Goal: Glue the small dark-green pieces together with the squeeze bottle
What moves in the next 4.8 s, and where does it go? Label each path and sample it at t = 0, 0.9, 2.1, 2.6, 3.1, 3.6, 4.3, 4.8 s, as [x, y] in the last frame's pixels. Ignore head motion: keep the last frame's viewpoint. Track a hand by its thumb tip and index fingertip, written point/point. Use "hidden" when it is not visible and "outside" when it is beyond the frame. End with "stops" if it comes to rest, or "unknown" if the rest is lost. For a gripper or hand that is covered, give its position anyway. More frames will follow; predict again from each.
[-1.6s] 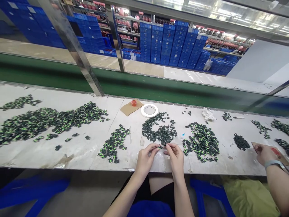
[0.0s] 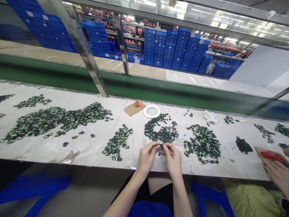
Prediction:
squeeze glue bottle with blue tip: [181, 140] [181, 140] [181, 140] [181, 140] [181, 140] [182, 142] [171, 152] [170, 153]
small black and green piece: [161, 145] [160, 147] [163, 152] [164, 155] hidden hidden hidden hidden
small dark-green piece: [163, 146] [162, 147] [164, 152] [164, 155] hidden hidden hidden hidden
small black and green piece: hidden hidden hidden hidden [127, 147] [147, 150] [155, 151] [155, 151]
left hand: [159, 145]/[160, 144] [162, 149]/[162, 146] [160, 151]/[164, 151] [160, 155]/[166, 157] [128, 147]/[131, 146] [144, 150]/[148, 151] [153, 151]/[154, 146] [154, 151]/[154, 148]
right hand: [164, 145]/[162, 146] [164, 151]/[160, 150] [164, 153]/[167, 146] [162, 157]/[166, 151] [188, 147]/[197, 142] [177, 143]/[181, 141] [170, 149]/[171, 157] [169, 149]/[171, 158]

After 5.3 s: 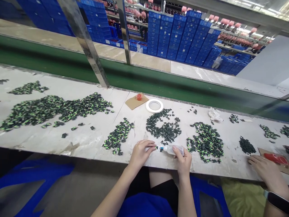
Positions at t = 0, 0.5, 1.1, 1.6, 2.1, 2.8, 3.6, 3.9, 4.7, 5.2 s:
squeeze glue bottle with blue tip: [174, 149] [173, 151] [187, 139] [187, 139] [187, 139] [187, 139] [187, 139] [187, 139] [187, 139] [192, 145]
small dark-green piece: [161, 150] [161, 150] [161, 150] [160, 150] [159, 144] [161, 146] [166, 149] [165, 150] hidden hidden
small black and green piece: [157, 148] [157, 148] [156, 148] [154, 145] [155, 143] [160, 146] [165, 149] [165, 151] hidden hidden
left hand: [155, 147]/[155, 145] [155, 148]/[155, 146] [155, 148]/[157, 144] [151, 144]/[153, 144] [152, 144]/[157, 142] [159, 148]/[162, 145] [163, 152]/[166, 149] [163, 152]/[166, 150] [132, 126]/[135, 126] [132, 129]/[134, 132]
right hand: [173, 147]/[174, 156] [172, 147]/[172, 155] [182, 138]/[191, 137] [161, 150]/[157, 151] [162, 146]/[157, 142] [163, 149]/[160, 148] [165, 152]/[167, 144] [165, 154]/[167, 145] [185, 140]/[191, 136] [186, 145]/[192, 145]

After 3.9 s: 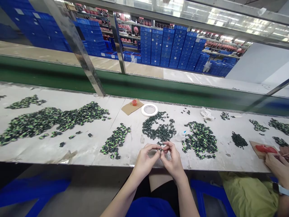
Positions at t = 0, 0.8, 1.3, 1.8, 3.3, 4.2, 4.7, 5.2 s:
squeeze glue bottle with blue tip: [181, 136] [181, 136] [185, 141] [186, 147] [165, 146] [182, 141] [179, 137] [179, 137]
left hand: [159, 151]/[161, 149] [128, 130]/[131, 130] [129, 133]/[130, 136] [152, 144]/[152, 147] [149, 147]/[149, 146] [156, 142]/[159, 142] [156, 142]/[160, 143] [150, 147]/[153, 142]
right hand: [161, 153]/[162, 144] [179, 139]/[186, 135] [180, 142]/[186, 142] [184, 145]/[184, 143] [165, 142]/[163, 148] [175, 139]/[184, 138] [174, 138]/[187, 136] [162, 143]/[160, 143]

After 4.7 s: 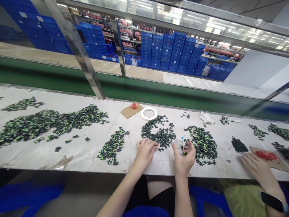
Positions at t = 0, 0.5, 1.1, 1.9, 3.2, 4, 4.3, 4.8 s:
squeeze glue bottle with blue tip: [179, 142] [179, 142] [179, 142] [179, 142] [179, 142] [179, 142] [183, 149] [170, 153]
small black and green piece: hidden [151, 153] [154, 152] [157, 154] [162, 160] hidden hidden hidden
small dark-green piece: hidden [159, 149] [155, 152] [159, 154] [162, 159] hidden hidden hidden
small black and green piece: hidden hidden hidden hidden hidden hidden [151, 148] [152, 154]
left hand: [156, 146]/[159, 148] [149, 152]/[152, 147] [150, 152]/[154, 153] [156, 155]/[158, 154] [158, 158]/[162, 159] [131, 133]/[133, 135] [149, 148]/[152, 147] [149, 154]/[151, 151]
right hand: [173, 143]/[187, 141] [161, 148]/[160, 148] [155, 152]/[153, 152] [160, 157]/[160, 151] [161, 161]/[163, 154] [175, 143]/[179, 141] [177, 150]/[182, 150] [170, 150]/[168, 153]

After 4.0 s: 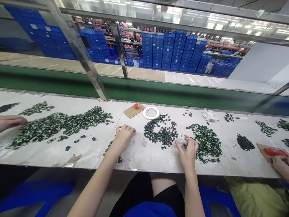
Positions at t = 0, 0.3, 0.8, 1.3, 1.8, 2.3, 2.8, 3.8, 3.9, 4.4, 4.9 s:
squeeze glue bottle with blue tip: [181, 140] [185, 147] [172, 151] [169, 150] [169, 150] [171, 151] [182, 145] [178, 146] stops
small black and green piece: hidden [154, 146] [155, 152] [155, 151] [155, 151] [155, 152] [155, 152] [155, 152] [156, 152] [158, 152] [159, 152]
left hand: [134, 132]/[136, 135] [152, 147]/[155, 146] [152, 152]/[153, 150] [152, 152]/[153, 151] [153, 152]/[153, 151] [152, 152]/[153, 151] [157, 148]/[160, 147] [152, 153]/[154, 152] [152, 152]/[155, 152] [155, 152]/[157, 152] [157, 153]/[160, 152]
right hand: [177, 141]/[182, 139] [179, 148]/[184, 148] [172, 148]/[171, 152] [168, 147]/[168, 150] [168, 147]/[168, 150] [170, 147]/[169, 151] [176, 146]/[186, 145] [160, 151]/[158, 153] [160, 151]/[158, 154] [162, 152]/[159, 155] [161, 156]/[158, 154]

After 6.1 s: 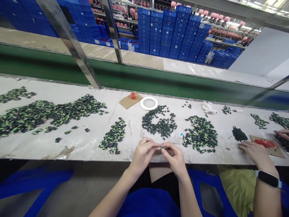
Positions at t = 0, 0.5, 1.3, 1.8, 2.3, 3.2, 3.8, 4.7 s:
squeeze glue bottle with blue tip: [178, 138] [178, 138] [179, 139] [182, 143] [169, 144] [168, 145] [182, 140] [184, 142]
small black and green piece: [161, 148] [170, 151] hidden hidden hidden hidden hidden hidden
small dark-green piece: [162, 148] [170, 151] hidden hidden hidden hidden hidden hidden
left hand: [157, 146]/[162, 147] [153, 146]/[157, 140] [144, 136]/[146, 137] [149, 146]/[151, 147] [151, 147]/[151, 145] [151, 147]/[151, 145] [151, 144]/[152, 143] [158, 138]/[160, 139]
right hand: [161, 148]/[160, 149] [172, 153]/[170, 153] [173, 140]/[178, 138] [180, 142]/[180, 143] [167, 141]/[166, 145] [167, 141]/[167, 147] [178, 141]/[183, 139] [164, 148]/[169, 145]

